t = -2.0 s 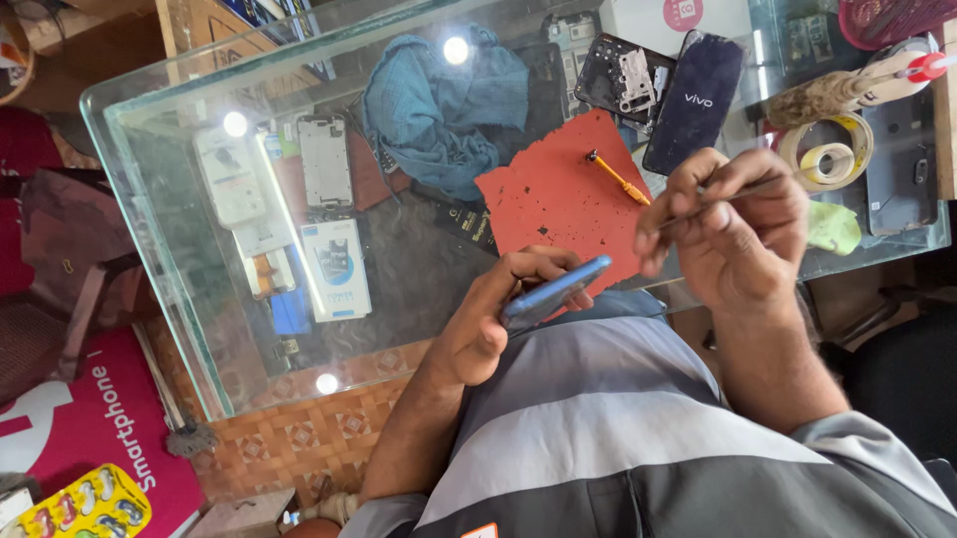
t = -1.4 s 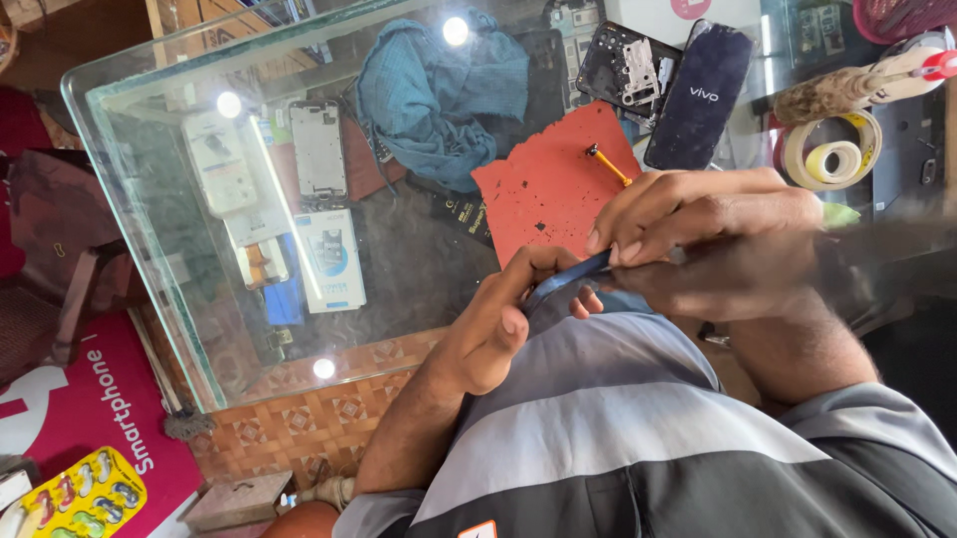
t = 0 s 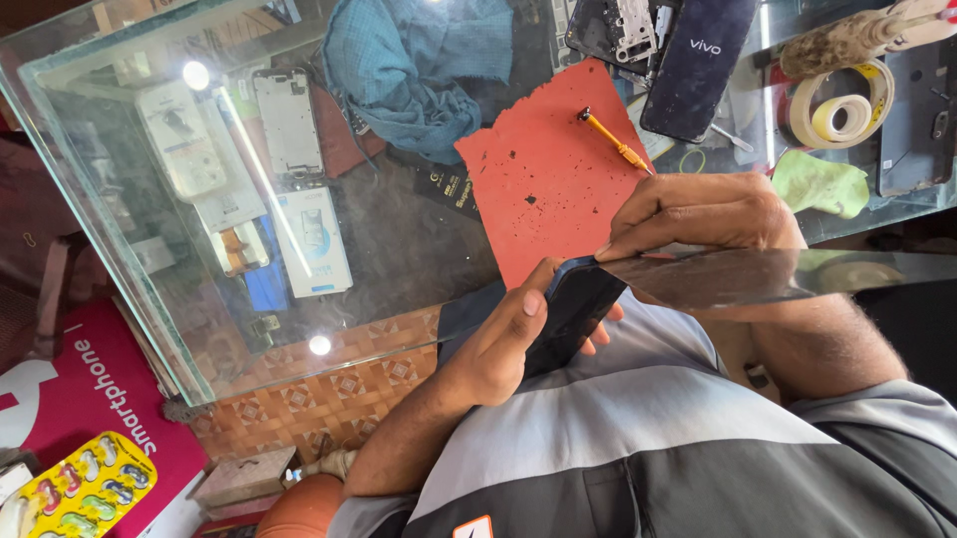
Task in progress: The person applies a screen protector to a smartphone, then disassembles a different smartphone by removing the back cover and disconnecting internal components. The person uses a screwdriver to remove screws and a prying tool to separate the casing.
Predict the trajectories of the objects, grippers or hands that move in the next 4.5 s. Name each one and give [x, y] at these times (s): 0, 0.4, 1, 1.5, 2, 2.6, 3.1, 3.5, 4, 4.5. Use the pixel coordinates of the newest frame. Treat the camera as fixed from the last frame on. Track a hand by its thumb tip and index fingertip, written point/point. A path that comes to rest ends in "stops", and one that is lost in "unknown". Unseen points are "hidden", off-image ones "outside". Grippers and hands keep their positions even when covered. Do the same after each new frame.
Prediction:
blue smartphone: [568, 314] [569, 312] [574, 313] [581, 318] [591, 318] [565, 244] [533, 213] [538, 214] [523, 209] [480, 182]
black 6D screen protector card: [778, 276] [769, 254] [730, 248] [726, 240] [805, 324] [747, 326] [702, 295] [697, 310] [688, 258] [650, 143]
left hand: [529, 292]/[599, 274] [529, 293]/[596, 279] [530, 297]/[603, 275] [536, 305]/[596, 259] [529, 336]/[606, 299] [552, 316]/[569, 222] [566, 229]/[544, 217] [582, 254]/[552, 222] [567, 241]/[536, 211] [480, 199]/[454, 175]
right hand: [628, 273]/[612, 250] [632, 277]/[608, 249] [647, 276]/[618, 253] [655, 281]/[647, 258] [666, 323]/[658, 290] [621, 246]/[624, 226] [583, 228]/[587, 205] [585, 238]/[589, 216] [577, 211]/[586, 201] [534, 196]/[537, 169]

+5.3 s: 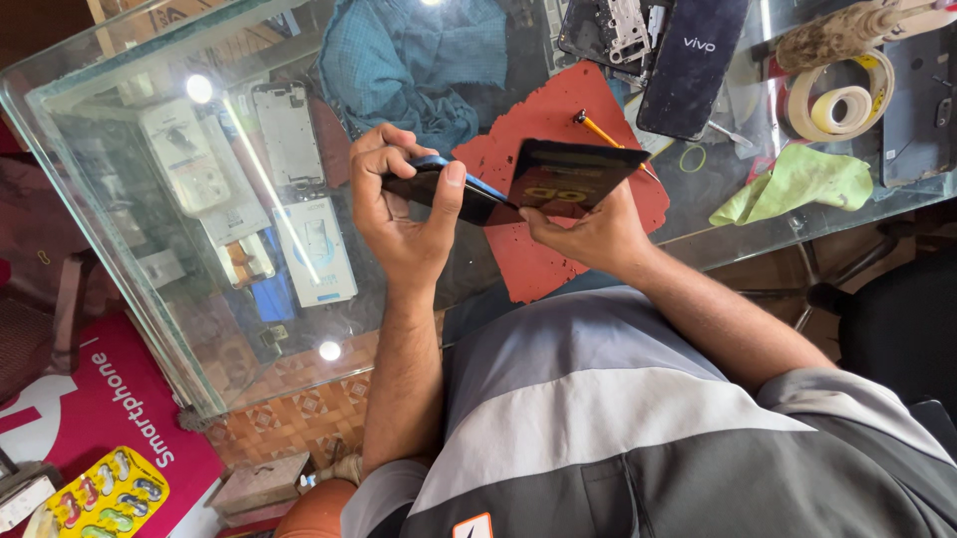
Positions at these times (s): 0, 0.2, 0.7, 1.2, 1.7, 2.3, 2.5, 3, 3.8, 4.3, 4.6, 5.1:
blue smartphone: [461, 194] [466, 194] [474, 196] [527, 218] [514, 221] [512, 222] [520, 217] [486, 184] [486, 173] stops
black 6D screen protector card: [573, 176] [578, 201] [595, 196] [652, 111] [551, 203] [410, 134] [592, 62] [535, 311] [520, 306] [515, 303] [504, 297] [644, 159]
left hand: [457, 168]/[410, 168] [457, 165]/[415, 168] [467, 166]/[421, 166] [592, 234]/[487, 189] [590, 226]/[478, 188] [594, 242]/[464, 171] [572, 215]/[490, 169] [488, 157]/[446, 116] [500, 145]/[456, 104] [501, 143]/[460, 104] [502, 142]/[461, 103] [479, 132]/[446, 98]
right hand: [528, 218]/[532, 183] [534, 225]/[542, 207] [565, 232]/[571, 214] [578, 217]/[583, 173] [533, 211]/[539, 197] [510, 202]/[529, 181] [535, 156]/[547, 123] [547, 264]/[553, 231] [556, 255]/[557, 225] [567, 262]/[552, 223] [573, 255]/[551, 220] [595, 178]/[589, 163]

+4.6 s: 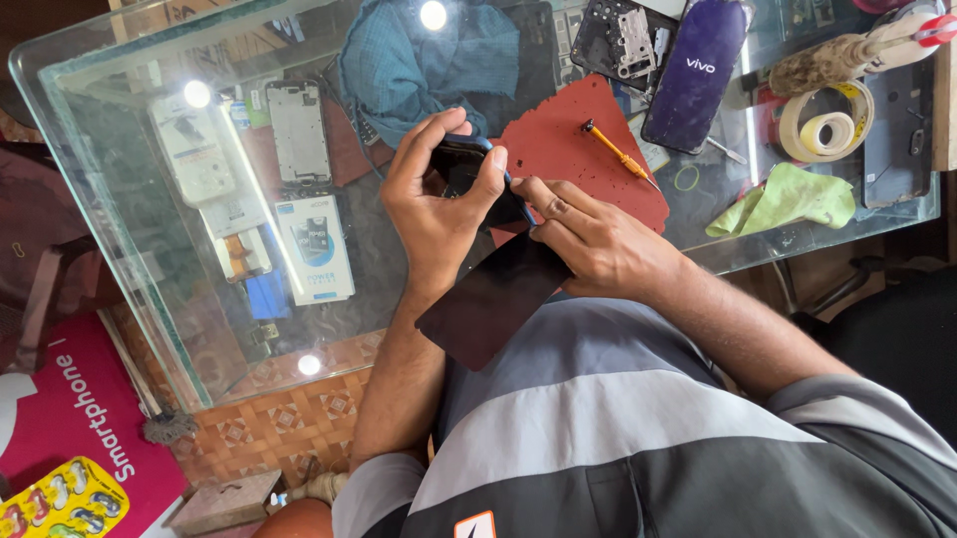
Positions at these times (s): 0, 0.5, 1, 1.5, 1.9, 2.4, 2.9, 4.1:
blue smartphone: [481, 179] [479, 181] [474, 170] [481, 155] [487, 156] [484, 158] [491, 166] [397, 271]
black 6D screen protector card: [495, 300] [633, 174] [644, 111] [630, 98] [621, 101] [612, 105] [618, 108] [544, 146]
left hand: [499, 152]/[461, 113] [477, 141]/[446, 108] [469, 117]/[446, 105] [407, 119]/[426, 90] [438, 119]/[442, 90] [431, 112]/[436, 91] [450, 122]/[446, 101] [323, 237]/[337, 224]
right hand: [562, 264]/[542, 230] [585, 190]/[581, 176] [573, 186]/[572, 173] [569, 171]/[553, 156] [579, 163]/[561, 151] [583, 164]/[556, 154] [584, 171]/[564, 152] [422, 297]/[402, 271]

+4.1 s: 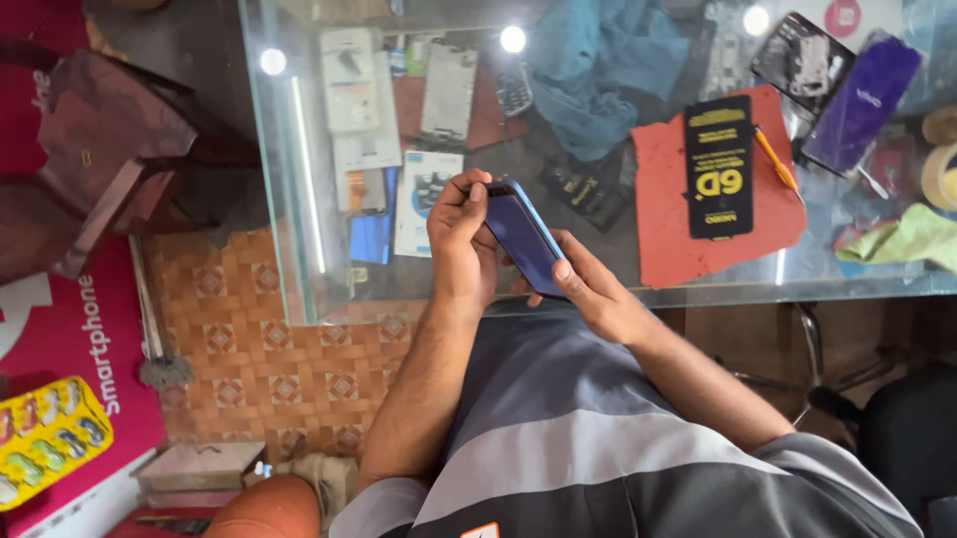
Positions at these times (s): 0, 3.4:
left hand: [471, 186]/[483, 181] [125, 211]/[153, 205]

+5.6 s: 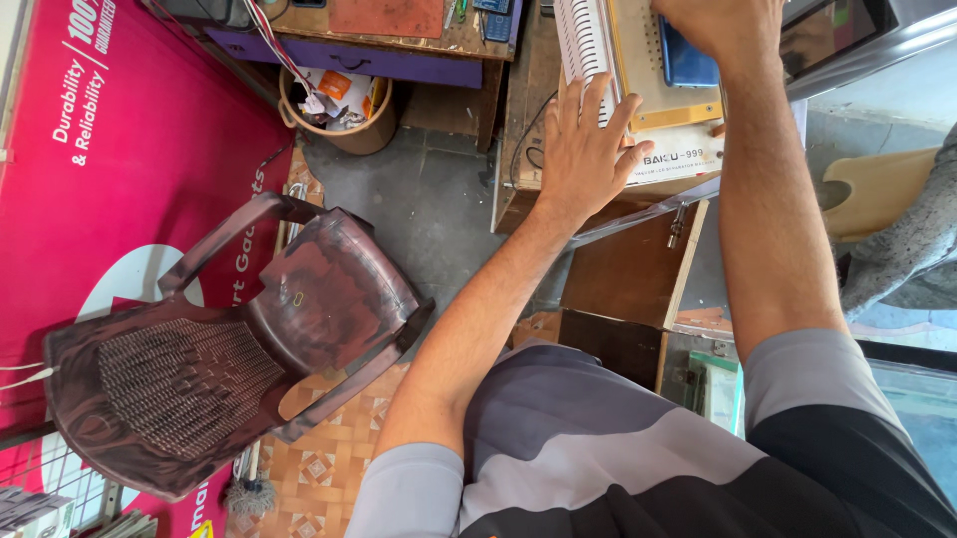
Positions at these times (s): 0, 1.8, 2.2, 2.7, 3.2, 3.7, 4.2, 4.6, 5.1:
left hand: [652, 147]/[632, 96] [657, 151]/[641, 95] [653, 152]/[633, 97] [653, 155]/[636, 102] [626, 173]/[608, 128] [507, 377]/[502, 375] [544, 449]/[538, 449] outside outside

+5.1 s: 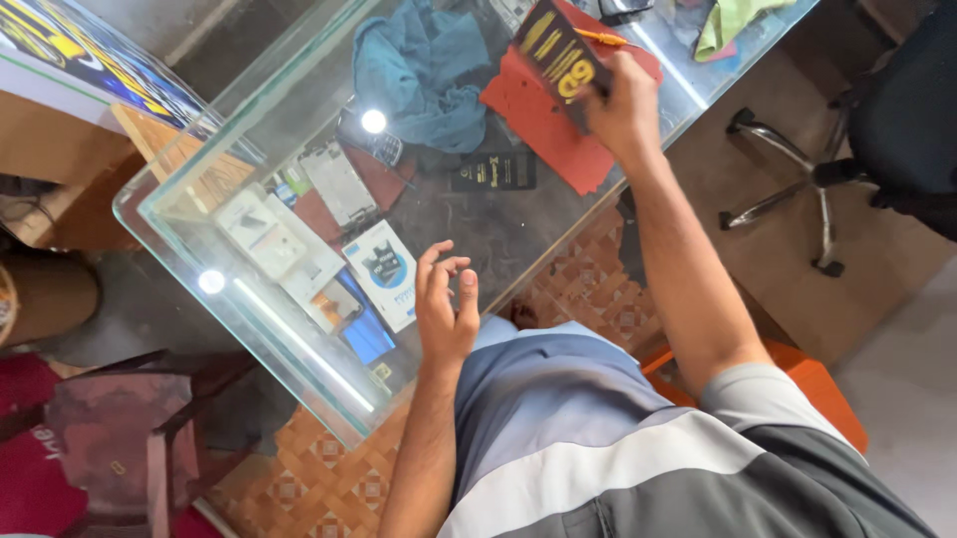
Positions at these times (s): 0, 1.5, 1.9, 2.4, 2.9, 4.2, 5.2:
black 6D screen protector card: [562, 60] [516, 244] [520, 235] [520, 266] stops
vivo phone with exposed internals: hidden outside outside outside outside [775, 36] [745, 76]
small clear plastic bag: hidden [541, 195] [548, 188] [588, 187] hidden hidden hidden
left hand: [470, 271]/[464, 267] [555, 269]/[522, 257] [551, 255]/[523, 246] [587, 330]/[581, 323] [656, 159]/[589, 157] [617, 170]/[576, 160] [639, 135]/[629, 108]
right hand: [593, 83]/[615, 64] [544, 264]/[514, 240] [573, 224]/[552, 206] [808, 210]/[771, 206] [669, 10]/outside [738, 44]/[647, 91] [698, 113]/[657, 108]

